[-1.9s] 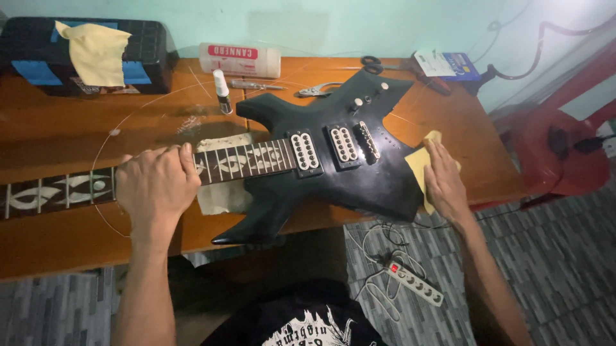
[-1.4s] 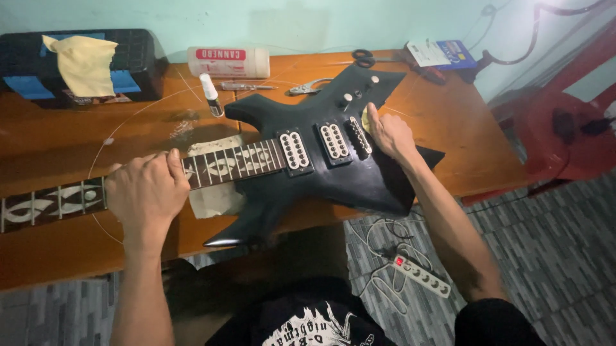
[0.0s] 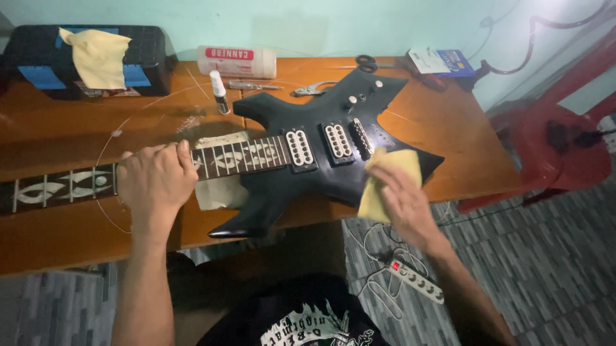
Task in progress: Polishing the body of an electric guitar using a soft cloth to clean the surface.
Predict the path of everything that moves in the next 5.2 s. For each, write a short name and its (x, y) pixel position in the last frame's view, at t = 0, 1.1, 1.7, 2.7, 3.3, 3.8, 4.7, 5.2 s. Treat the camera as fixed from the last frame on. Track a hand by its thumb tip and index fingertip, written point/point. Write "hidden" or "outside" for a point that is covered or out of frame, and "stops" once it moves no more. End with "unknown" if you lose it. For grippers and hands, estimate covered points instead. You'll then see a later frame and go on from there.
yellow polishing cloth: (389, 183) (395, 178) (402, 170) (408, 175) (405, 178) (385, 194) (390, 185) (402, 187)
right hand: (387, 187)/(371, 168) (397, 180)/(380, 163) (396, 185)/(386, 160) (404, 185)/(385, 170) (410, 184)/(391, 173) (390, 198)/(370, 173) (393, 159)/(407, 133) (398, 166)/(404, 142)

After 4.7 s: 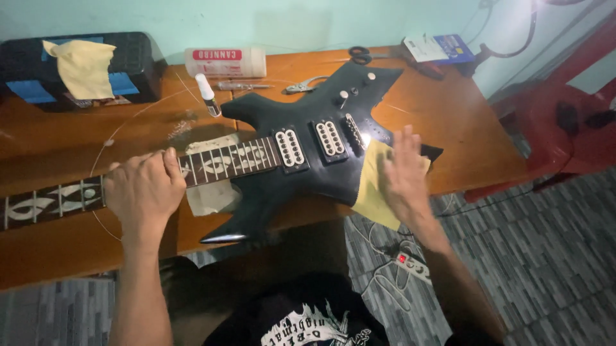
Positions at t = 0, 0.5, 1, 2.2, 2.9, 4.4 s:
yellow polishing cloth: (385, 183) (399, 183) (396, 182) (380, 185) (375, 191) (385, 174)
right hand: (387, 156)/(401, 128) (394, 163)/(400, 137) (392, 160)/(401, 136) (375, 204)/(406, 159) (407, 155)/(407, 182) (386, 156)/(400, 132)

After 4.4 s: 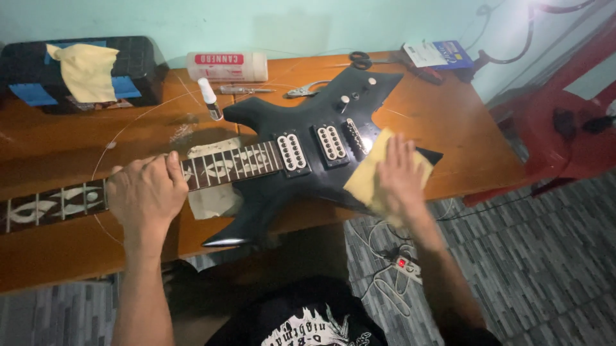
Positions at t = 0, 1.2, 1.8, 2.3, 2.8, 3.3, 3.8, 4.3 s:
yellow polishing cloth: (385, 176) (374, 189) (380, 194) (393, 179) (405, 169) (402, 167) stops
right hand: (386, 157)/(400, 134) (362, 191)/(376, 163) (369, 199)/(380, 164) (391, 173)/(409, 150) (404, 159)/(422, 142) (400, 152)/(415, 134) (389, 163)/(391, 135) (383, 192)/(385, 152)

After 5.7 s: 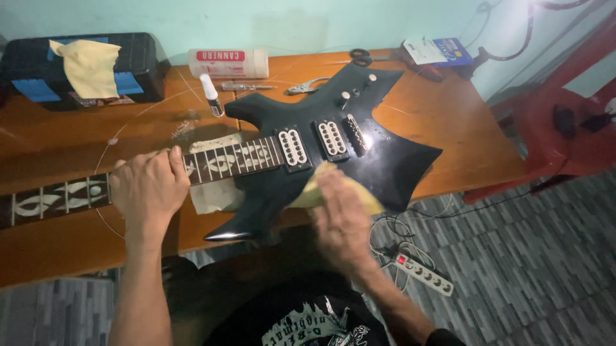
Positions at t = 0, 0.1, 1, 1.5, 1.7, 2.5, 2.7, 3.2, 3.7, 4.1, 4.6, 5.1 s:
yellow polishing cloth: (333, 190) (372, 187) (383, 184) (400, 181) (395, 159) (387, 149) (410, 164) (394, 181) (395, 185) (379, 189) (386, 185) (388, 189)
right hand: (322, 205)/(329, 174) (367, 184)/(382, 157) (387, 178)/(395, 149) (398, 176)/(403, 145) (377, 152)/(382, 122) (378, 131)/(380, 135) (414, 152)/(415, 134) (391, 177)/(391, 153) (392, 188)/(391, 161) (372, 186)/(376, 156) (379, 186)/(385, 155) (382, 186)/(391, 157)

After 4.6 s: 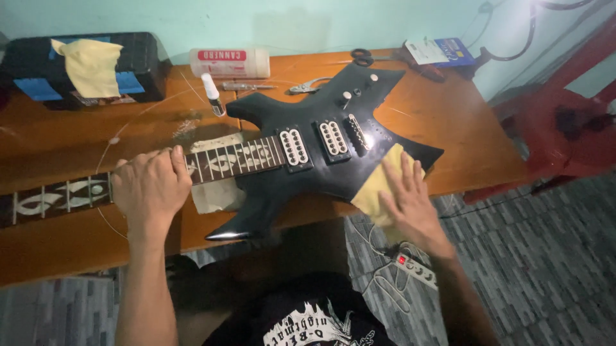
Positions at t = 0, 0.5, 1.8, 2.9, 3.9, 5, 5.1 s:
yellow polishing cloth: (387, 186) (389, 191) (396, 159) (411, 161) (403, 165) (399, 165) (375, 186)
right hand: (380, 188)/(386, 156) (383, 188)/(392, 158) (375, 153)/(383, 125) (399, 166)/(396, 138) (392, 180)/(380, 153) (388, 181)/(391, 151) (361, 199)/(361, 167)

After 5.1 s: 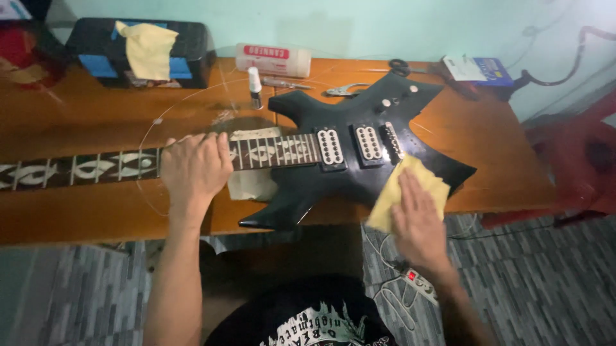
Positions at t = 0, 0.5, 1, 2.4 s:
yellow polishing cloth: (408, 194) (279, 192) (440, 188) (419, 145)
right hand: (392, 206)/(395, 174) (270, 229)/(249, 201) (423, 214)/(419, 188) (398, 130)/(405, 143)

